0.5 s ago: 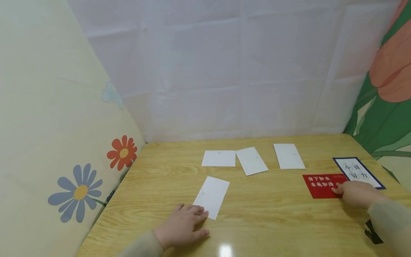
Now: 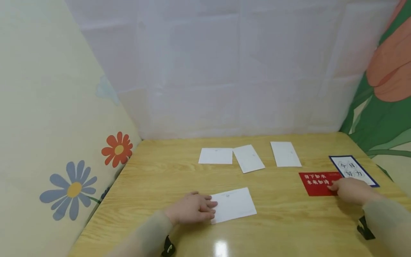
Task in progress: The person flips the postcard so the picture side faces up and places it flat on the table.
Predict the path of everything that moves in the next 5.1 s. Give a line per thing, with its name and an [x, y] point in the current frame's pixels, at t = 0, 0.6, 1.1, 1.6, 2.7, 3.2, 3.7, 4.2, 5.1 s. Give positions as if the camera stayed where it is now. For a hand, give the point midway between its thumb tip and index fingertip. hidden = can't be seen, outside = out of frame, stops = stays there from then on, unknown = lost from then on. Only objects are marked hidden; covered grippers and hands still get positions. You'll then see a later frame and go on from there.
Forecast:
teal postcard with white back: [231, 205] [240, 205] [240, 205] [240, 205] [240, 206] [240, 206] [240, 205] [240, 205] [240, 191]
left hand: [203, 213] [209, 211] [209, 211] [210, 209] [212, 199] [210, 197] [210, 197] [210, 196] [209, 183]

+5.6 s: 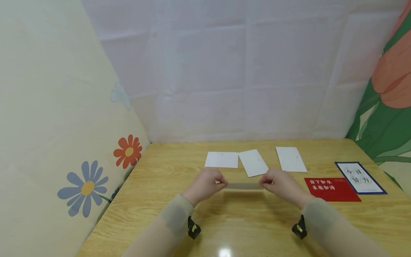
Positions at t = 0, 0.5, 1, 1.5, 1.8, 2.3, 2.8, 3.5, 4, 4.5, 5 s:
teal postcard with white back: [244, 186] [244, 192] [243, 197] [243, 199] [243, 200] [243, 200] [242, 198] [218, 196] [186, 188] [168, 179] [160, 175]
left hand: [214, 184] [213, 195] [213, 205] [214, 210] [214, 211] [217, 212] [234, 218] [209, 213] [181, 202] [165, 191] [159, 183]
right hand: [247, 184] [247, 197] [247, 207] [247, 212] [247, 212] [247, 212] [247, 212] [243, 209] [230, 193] [217, 176] [209, 174]

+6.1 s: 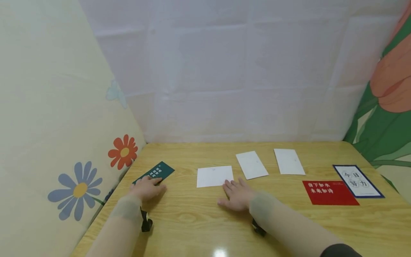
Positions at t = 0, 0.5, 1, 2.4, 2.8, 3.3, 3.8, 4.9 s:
white postcard with black calligraphy: [215, 176] [224, 187] [234, 200] [246, 217] stops
left hand: [151, 181] [148, 179] [161, 176] [217, 209] [217, 208] [217, 208] [217, 208] [215, 202]

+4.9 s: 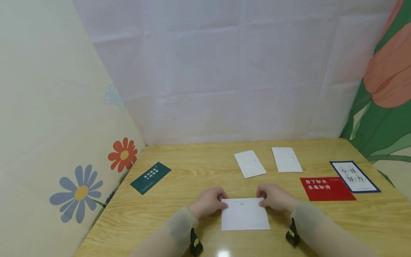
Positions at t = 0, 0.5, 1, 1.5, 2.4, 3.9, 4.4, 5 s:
white postcard with black calligraphy: [245, 214] [244, 208] [242, 192] [241, 193] [241, 200] [239, 204] [234, 204] [231, 202]
left hand: [214, 202] [213, 194] [211, 186] [210, 192] [211, 209] [206, 205] [209, 207] [212, 204]
right hand: [244, 199] [244, 192] [244, 184] [246, 192] [245, 210] [236, 231] [223, 241] [215, 245]

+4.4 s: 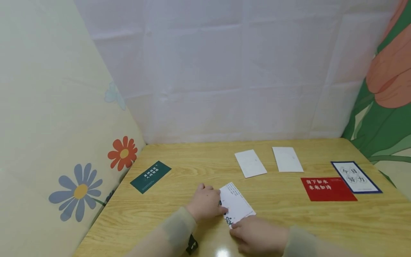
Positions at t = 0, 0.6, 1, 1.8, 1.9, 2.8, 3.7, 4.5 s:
white postcard with black calligraphy: [234, 203] [231, 202] [226, 200] [205, 183] [202, 180] [193, 170] stops
plain white postcard: [250, 163] [250, 163] [250, 163] [250, 163] [250, 163] [250, 164] [246, 179] [243, 208]
left hand: [210, 206] [213, 203] [209, 204] [188, 186] [186, 184] [178, 172] stops
right hand: [223, 241] [215, 245] [222, 230] [236, 187] [236, 185] [235, 181] [239, 199] [247, 222]

